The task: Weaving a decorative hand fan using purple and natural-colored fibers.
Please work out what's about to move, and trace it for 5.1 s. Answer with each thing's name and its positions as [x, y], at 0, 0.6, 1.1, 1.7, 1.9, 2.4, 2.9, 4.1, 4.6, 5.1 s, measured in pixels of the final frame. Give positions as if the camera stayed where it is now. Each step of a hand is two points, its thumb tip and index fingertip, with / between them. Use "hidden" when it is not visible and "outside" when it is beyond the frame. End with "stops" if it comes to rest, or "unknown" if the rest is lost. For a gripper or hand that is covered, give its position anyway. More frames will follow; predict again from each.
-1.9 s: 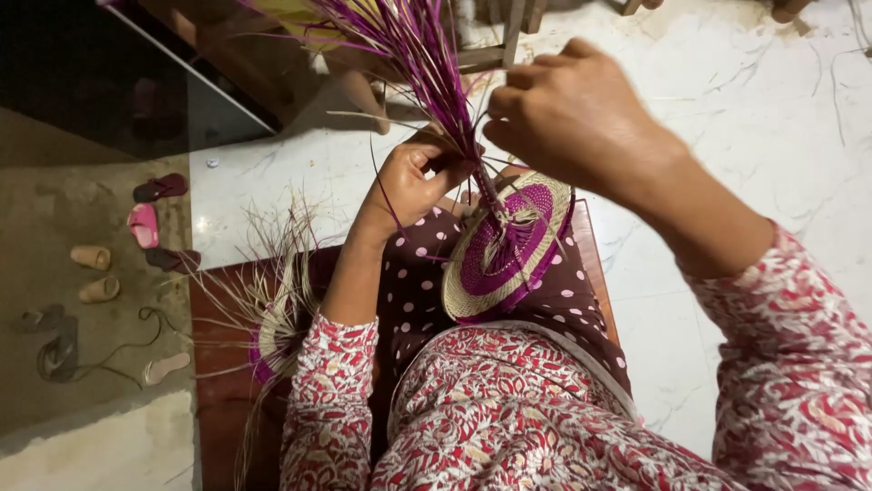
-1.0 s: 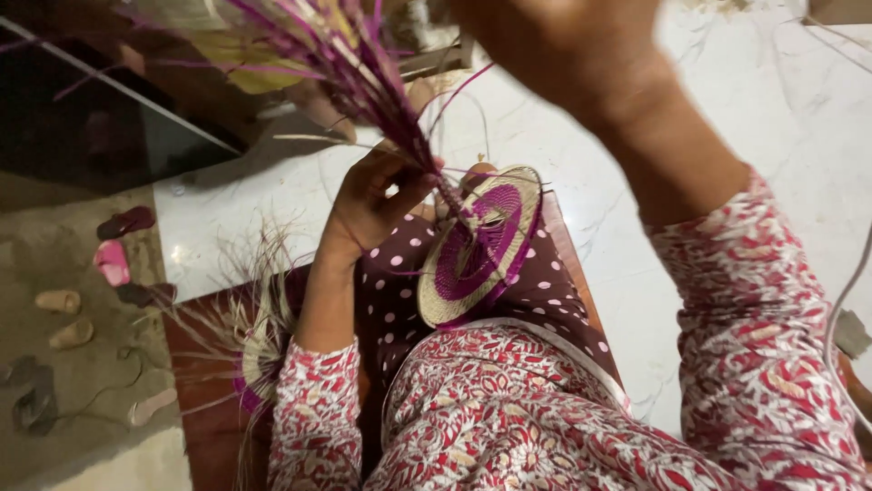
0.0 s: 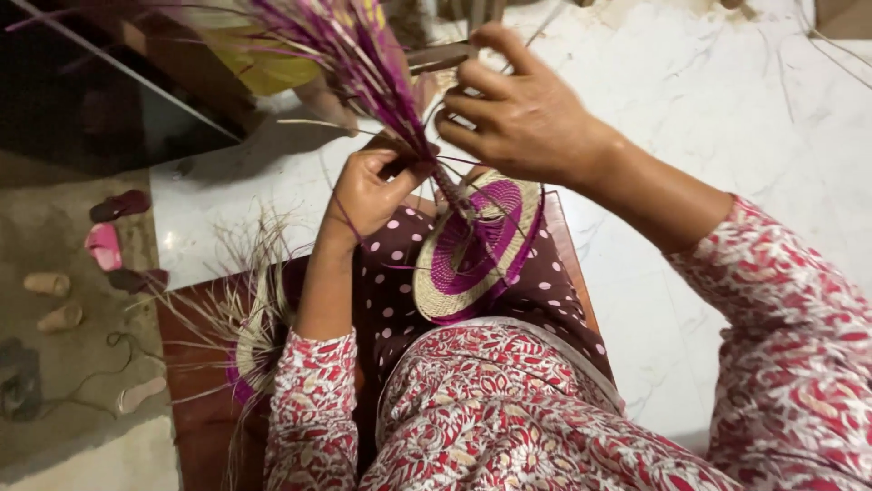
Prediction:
purple and natural woven fan with long fiber bundle: [448, 191] [447, 189] [451, 191] [441, 197] [435, 193] [443, 191] [451, 192] [455, 223] [466, 215] [452, 218]
left hand: [430, 166]/[436, 161] [429, 165]/[433, 165] [434, 176]/[432, 171] [422, 187]/[422, 186] [421, 197]/[417, 187] [418, 184]/[418, 165] [428, 190]/[422, 170] [428, 228]/[420, 209] [450, 193]/[456, 207] [440, 212]/[438, 208]
right hand: [452, 126]/[445, 119] [454, 149]/[430, 142] [426, 26]/[439, 45] unknown

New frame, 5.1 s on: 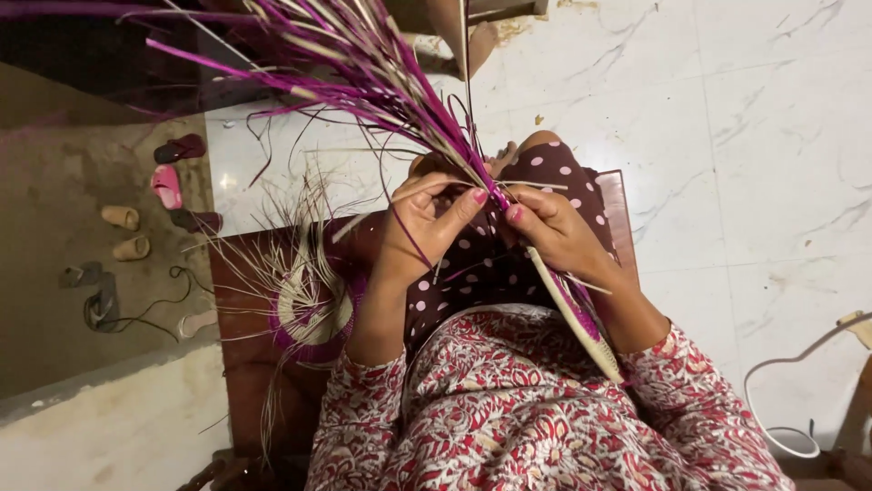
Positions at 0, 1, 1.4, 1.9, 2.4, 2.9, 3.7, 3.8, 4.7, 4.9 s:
purple and natural woven fan with long fiber bundle: [501, 200] [525, 128] [532, 124] [512, 157] [495, 163] [505, 146] [492, 154] [483, 163] [486, 156] [489, 162]
left hand: [489, 194]/[487, 188] [500, 97]/[512, 96] [489, 93]/[493, 55] [504, 114]/[490, 116] [505, 128]/[463, 168] [492, 124]/[486, 82] [527, 139]/[514, 127] [519, 143]/[509, 129] [502, 138]/[491, 124] [497, 151]/[489, 135]
right hand: [505, 209]/[489, 221] [529, 130]/[512, 114] [536, 131]/[507, 145] [614, 71]/[590, 61] [516, 147]/[525, 144] [535, 119]/[537, 116] [521, 129]/[523, 128] [523, 129]/[522, 127] [519, 147]/[523, 156] [522, 146]/[523, 150]

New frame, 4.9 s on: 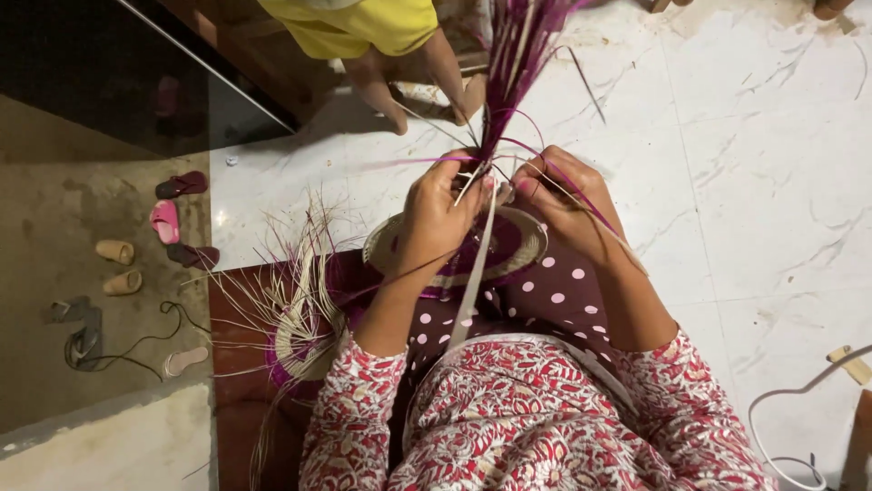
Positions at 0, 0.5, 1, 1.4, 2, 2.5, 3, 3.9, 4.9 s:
purple and natural woven fan with long fiber bundle: [486, 195] [489, 192] [484, 196] [489, 191] [480, 199] [479, 202] [444, 210] [457, 206] [465, 211]
left hand: [494, 185]/[486, 171] [487, 178]/[496, 172] [489, 185]/[482, 173] [485, 184]/[482, 172] [492, 183]/[487, 172] [486, 186]/[477, 177] [446, 192]/[425, 200] [475, 187]/[470, 169] [477, 196]/[478, 184]
right hand: [517, 181]/[518, 184] [508, 172]/[507, 169] [509, 171]/[511, 174] [506, 178]/[504, 178] [509, 181]/[514, 188] [506, 177]/[505, 171] [618, 93]/[613, 71] [473, 178]/[481, 180] [492, 165]/[484, 167]

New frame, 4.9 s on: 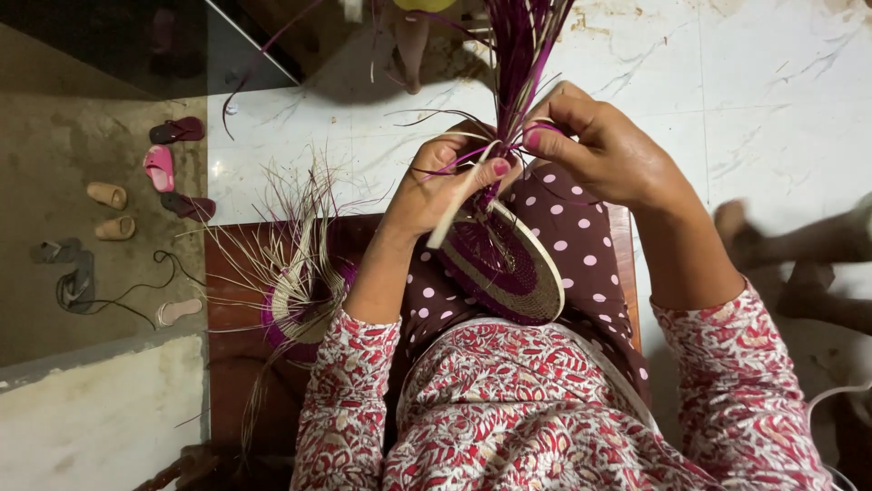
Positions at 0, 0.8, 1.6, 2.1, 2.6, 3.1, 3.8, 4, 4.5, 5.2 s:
purple and natural woven fan with long fiber bundle: [490, 184] [490, 180] [490, 179] [485, 181] [479, 184] [485, 181] [504, 173] [508, 171] [519, 185] [485, 180]
left hand: [505, 169]/[507, 156] [509, 159]/[501, 161] [514, 161]/[499, 151] [501, 156]/[501, 144] [495, 152]/[498, 148] [495, 158]/[500, 147] [513, 163]/[512, 154] [508, 158]/[516, 155] [532, 177]/[538, 173] [486, 164]/[496, 155]
right hand: [526, 136]/[516, 138] [504, 160]/[518, 146] [511, 171]/[519, 160] [525, 146]/[523, 135] [519, 150]/[522, 147] [523, 133]/[531, 131] [534, 141]/[544, 142] [538, 147]/[546, 146] [549, 155]/[552, 152] [719, 92]/[716, 90]

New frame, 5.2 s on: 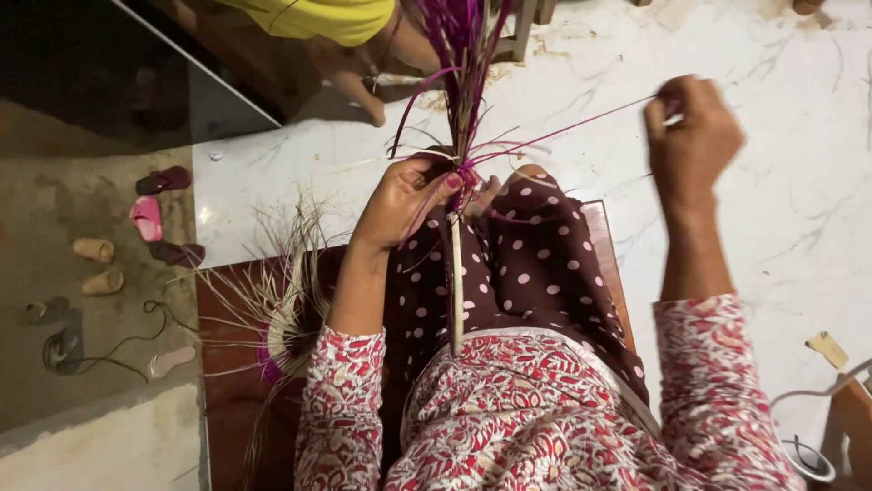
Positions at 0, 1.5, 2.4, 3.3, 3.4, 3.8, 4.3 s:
purple and natural woven fan with long fiber bundle: [459, 198] [480, 190] [480, 199] [485, 202] [486, 201] [491, 207] [505, 213]
left hand: [457, 182]/[465, 173] [460, 182]/[466, 169] [464, 193]/[473, 181] [355, 219]/[355, 213] [306, 229]/[305, 224] [445, 260]/[453, 257] [486, 197]/[486, 192]
right hand: [660, 100]/[657, 98] [466, 208]/[481, 178] [455, 217]/[468, 192] [468, 222]/[473, 203] [464, 223]/[473, 202] [476, 221]/[478, 208] [493, 228]/[492, 216]

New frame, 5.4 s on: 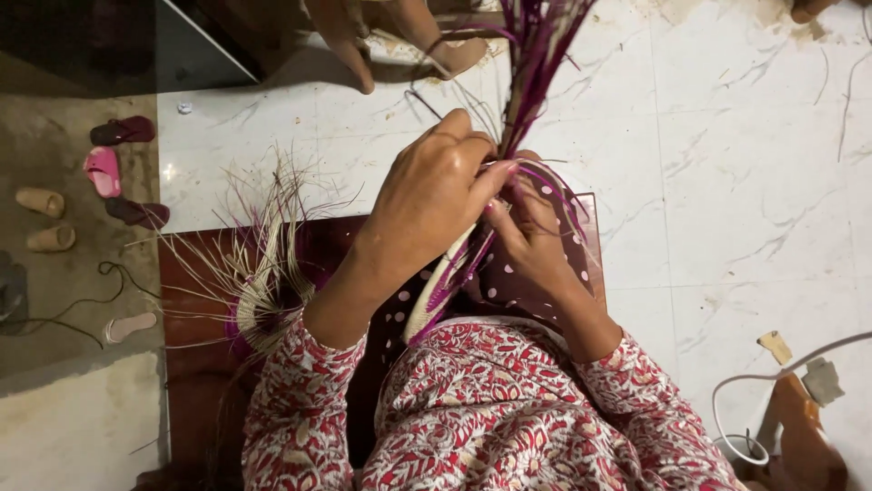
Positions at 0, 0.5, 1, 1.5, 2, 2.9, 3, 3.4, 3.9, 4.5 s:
purple and natural woven fan with long fiber bundle: [496, 184] [505, 174] stops
left hand: [510, 174]/[490, 163] [502, 164]/[488, 145] [515, 149]/[491, 169] [505, 176]/[495, 152] [508, 148]/[492, 151] [507, 170]/[492, 149] [506, 173]/[493, 148] [492, 164]/[499, 150] [501, 165]/[491, 157] [493, 171]/[479, 159]
right hand: [480, 203]/[483, 182] [497, 197]/[501, 156] [503, 199]/[510, 162] [506, 206]/[510, 178] [502, 195]/[502, 164] [500, 197]/[501, 172] [502, 197]/[503, 174] [493, 198]/[494, 171] [493, 194]/[499, 165] [524, 190]/[524, 179]

